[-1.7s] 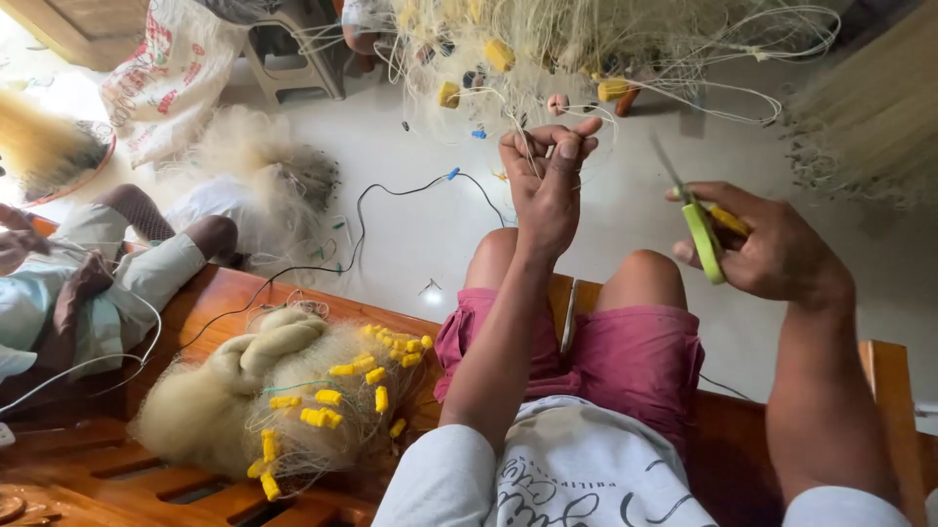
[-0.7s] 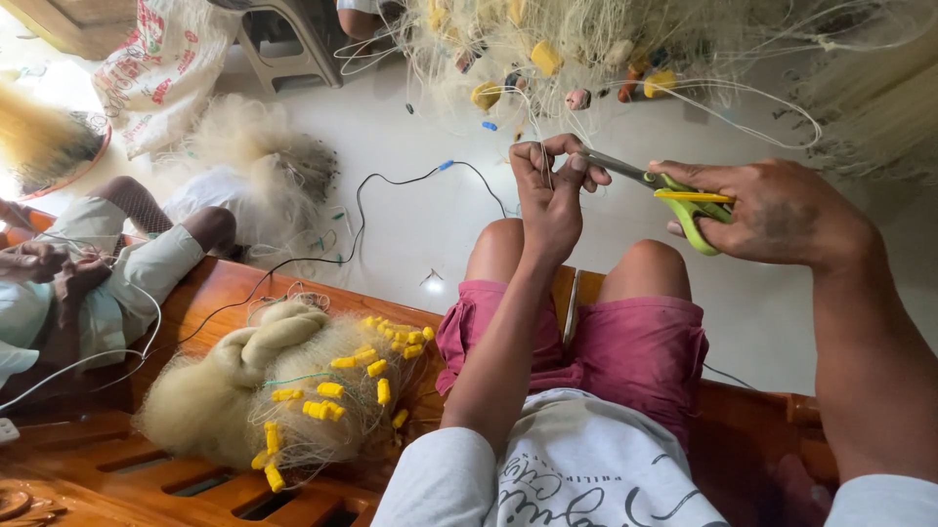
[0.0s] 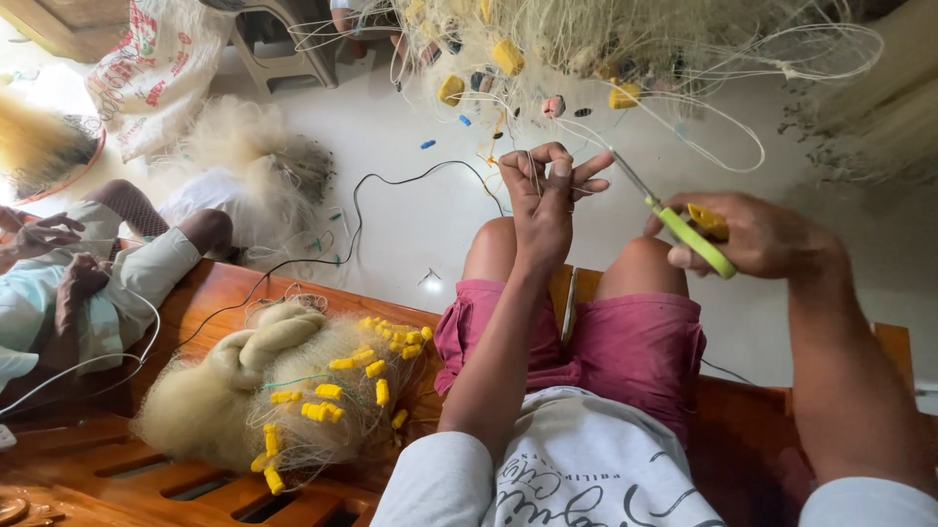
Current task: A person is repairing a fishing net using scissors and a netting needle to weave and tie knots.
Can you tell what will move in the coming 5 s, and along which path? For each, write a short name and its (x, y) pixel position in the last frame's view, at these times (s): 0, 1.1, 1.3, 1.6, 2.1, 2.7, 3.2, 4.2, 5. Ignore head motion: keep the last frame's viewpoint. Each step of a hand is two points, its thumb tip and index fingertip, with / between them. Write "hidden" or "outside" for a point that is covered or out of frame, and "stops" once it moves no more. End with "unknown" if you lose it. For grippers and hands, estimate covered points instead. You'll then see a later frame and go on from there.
green-handled scissors: (667, 217) (651, 225) (653, 221) (659, 225) (773, 98) (837, 70) (783, 73) (743, 95) (663, 115)
yellow netting needle: (706, 218) (695, 219) (703, 215) (709, 225) (771, 132) (838, 93) (783, 97) (746, 119) (695, 136)
nylon fishing net with floats: (564, 51) (567, 51) (578, 50) (596, 49) (623, 28) outside outside outside outside
left hand: (561, 161)/(535, 175) (572, 158)/(543, 172) (580, 164)/(549, 175) (592, 167)/(560, 176) (607, 135)/(623, 150) (630, 100)/(618, 116) (627, 68)/(637, 66) (576, 122)/(579, 130) (521, 94)/(511, 107)
right hand: (671, 255)/(646, 242) (660, 257)/(633, 256) (665, 253)/(636, 251) (664, 259)/(642, 253) (707, 111)/(723, 100) (756, 93)/(789, 73) (711, 97)/(742, 79) (686, 125)/(710, 102) (659, 162)/(650, 108)

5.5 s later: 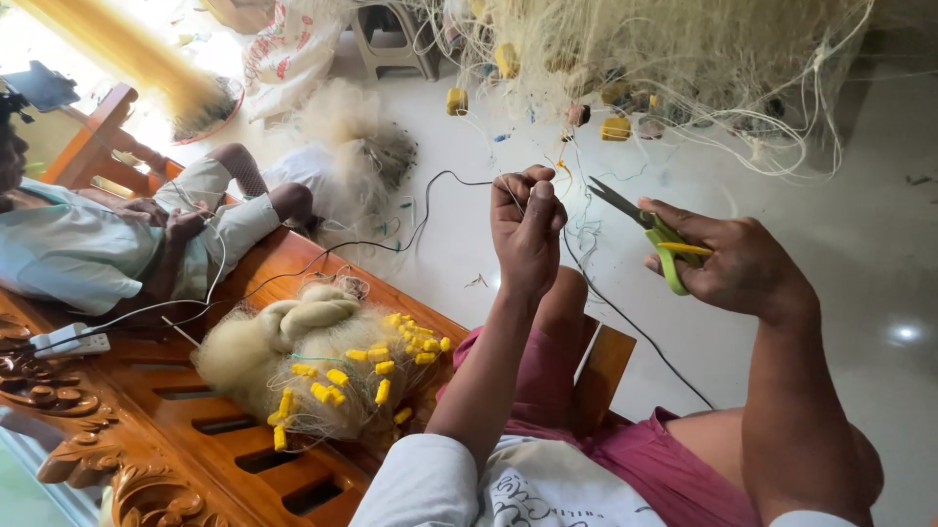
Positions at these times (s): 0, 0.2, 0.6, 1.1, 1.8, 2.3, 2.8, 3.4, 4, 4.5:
green-handled scissors: (655, 230) (641, 230) (632, 238) (635, 241) (671, 210) (648, 214) (644, 224) (646, 223) (666, 213) (678, 212)
yellow netting needle: (684, 249) (667, 250) (657, 260) (663, 263) (688, 227) (664, 229) (657, 241) (661, 241) (679, 235) (694, 235)
nylon fishing net with floats: (638, 66) (631, 71) (625, 92) (637, 97) (654, 79) (653, 80) (634, 91) (625, 92) (641, 79) (649, 92)
left hand: (543, 186)/(527, 200) (552, 199)/(534, 211) (551, 214)/(532, 224) (556, 213)/(536, 224) (544, 196)/(556, 184) (566, 208)/(551, 211) (572, 223)/(557, 224) (565, 225)/(553, 227) (594, 215)/(578, 213) (590, 214)/(574, 213)
right hand: (654, 263)/(646, 201) (645, 263)/(633, 203) (640, 269)/(622, 214) (643, 274)/(627, 217) (662, 238)/(670, 177) (653, 233)/(649, 184) (654, 236)/(642, 194) (668, 234)/(649, 194) (670, 216)/(669, 183) (659, 219)/(684, 179)

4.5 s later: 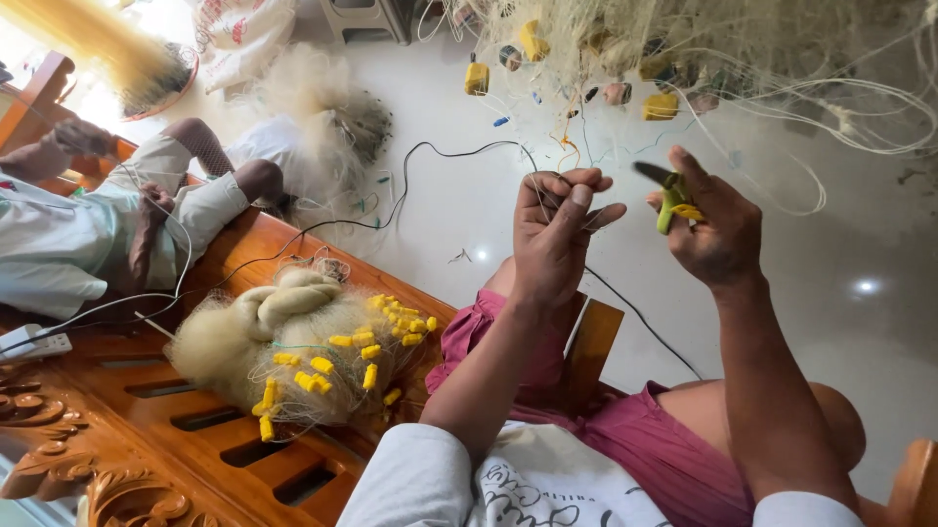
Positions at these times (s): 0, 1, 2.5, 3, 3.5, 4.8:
green-handled scissors: (671, 187) (742, 187) (652, 213) (655, 257) (594, 338) (576, 375)
yellow netting needle: (687, 212) (724, 217) (681, 239) (685, 262) (609, 335) (585, 378)
nylon fishing net with floats: (645, 56) (639, 67) (629, 66) (614, 46) (557, 26) outside
left hand: (580, 194)/(562, 193) (585, 196)/(560, 188) (576, 209)/(545, 206) (487, 158)/(480, 163) (370, 130)/(362, 127) (549, 151)/(534, 127)
right hand: (651, 195)/(678, 152) (647, 199)/(699, 172) (667, 232)/(653, 186) (675, 278)/(655, 233) (630, 358)/(614, 338) (591, 393)/(595, 377)

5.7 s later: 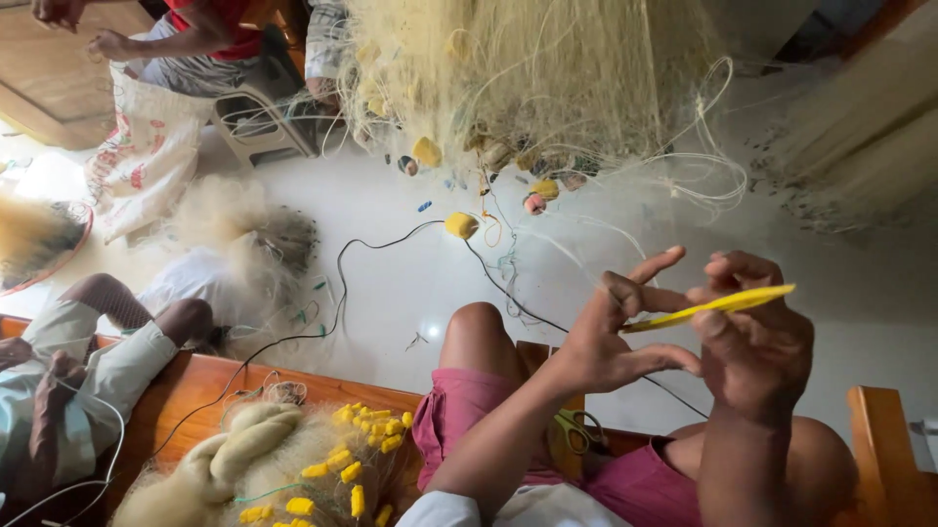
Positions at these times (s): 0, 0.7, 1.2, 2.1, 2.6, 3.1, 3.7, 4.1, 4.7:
yellow netting needle: (711, 307) (817, 263) (722, 246) (821, 307) (822, 335) (735, 313) (612, 282) (640, 264) (652, 268)
nylon fishing net with floats: (528, 95) (518, 105) (523, 118) (533, 128) (511, 141) (501, 142) (495, 143) (503, 144) (511, 140)
left hand: (689, 366)/(624, 321) (598, 289)/(550, 291) (639, 363)/(593, 291) (583, 280)/(539, 279) (584, 283)/(534, 283) (574, 276)/(525, 279) (569, 282)/(518, 286) (518, 277)/(480, 282) (529, 259)/(493, 264)
right hand: (710, 317)/(704, 292) (846, 267)/(853, 258) (738, 243)/(748, 232) (930, 301)/(895, 288) (930, 320)/(913, 350) unknown

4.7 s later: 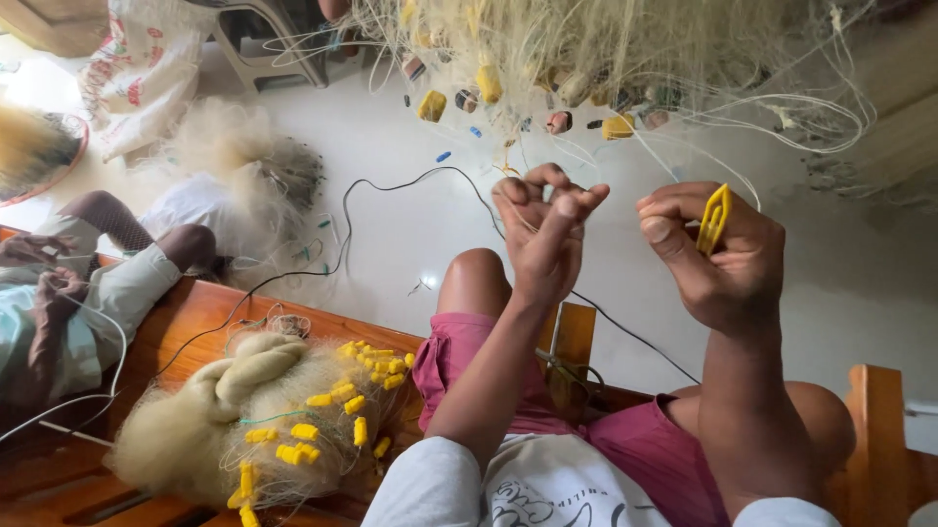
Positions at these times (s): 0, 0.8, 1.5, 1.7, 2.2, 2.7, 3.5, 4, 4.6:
yellow netting needle: (714, 220) (799, 221) (758, 220) (758, 220) (757, 219) (692, 211) (665, 247) (686, 240) (804, 317)
left hand: (570, 203)/(528, 206) (674, 195)/(610, 192) (662, 210)/(602, 195) (664, 215)/(602, 199) (650, 211)/(592, 194) (646, 208)/(589, 193) (692, 192)/(629, 186) (676, 189)/(617, 183) (666, 196)/(614, 191)
right hand: (653, 215)/(649, 220) (740, 206)/(730, 212) (705, 217)/(700, 214) (705, 219)/(701, 214) (713, 225)/(696, 209) (702, 201)/(695, 210) (661, 241)/(652, 235) (697, 255)/(683, 243) (792, 305)/(800, 285)

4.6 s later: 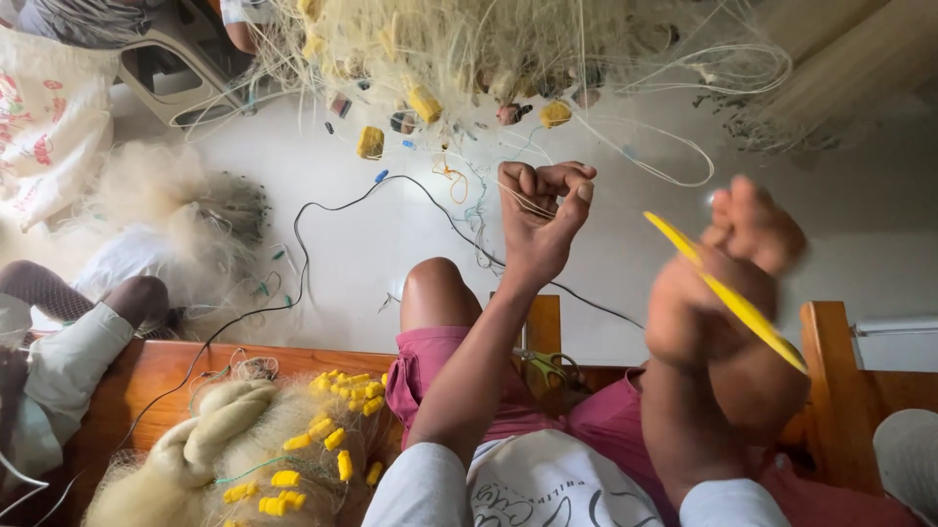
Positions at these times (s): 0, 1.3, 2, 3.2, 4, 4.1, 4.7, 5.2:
yellow netting needle: (725, 293) (621, 337) (661, 178) (661, 303) (589, 275) (592, 224) (590, 202) (561, 188)
nylon fishing net with floats: (476, 62) (438, 56) (449, 60) (491, 73) (468, 72) (467, 71) (473, 73) (486, 67)
left hand: (588, 186)/(539, 188) (601, 221)/(548, 206) (559, 187)/(524, 199) (567, 190)/(530, 203) (536, 192)/(505, 212) (517, 187)/(490, 212) (484, 179)/(458, 213) (527, 180)/(499, 204)
right hand: (712, 283)/(717, 262) (595, 321)/(612, 353) (646, 174)/(653, 154) (638, 312)/(634, 296) (619, 297)/(598, 253) (619, 227)/(613, 198) (617, 182)/(623, 171) (558, 188)/(565, 146)

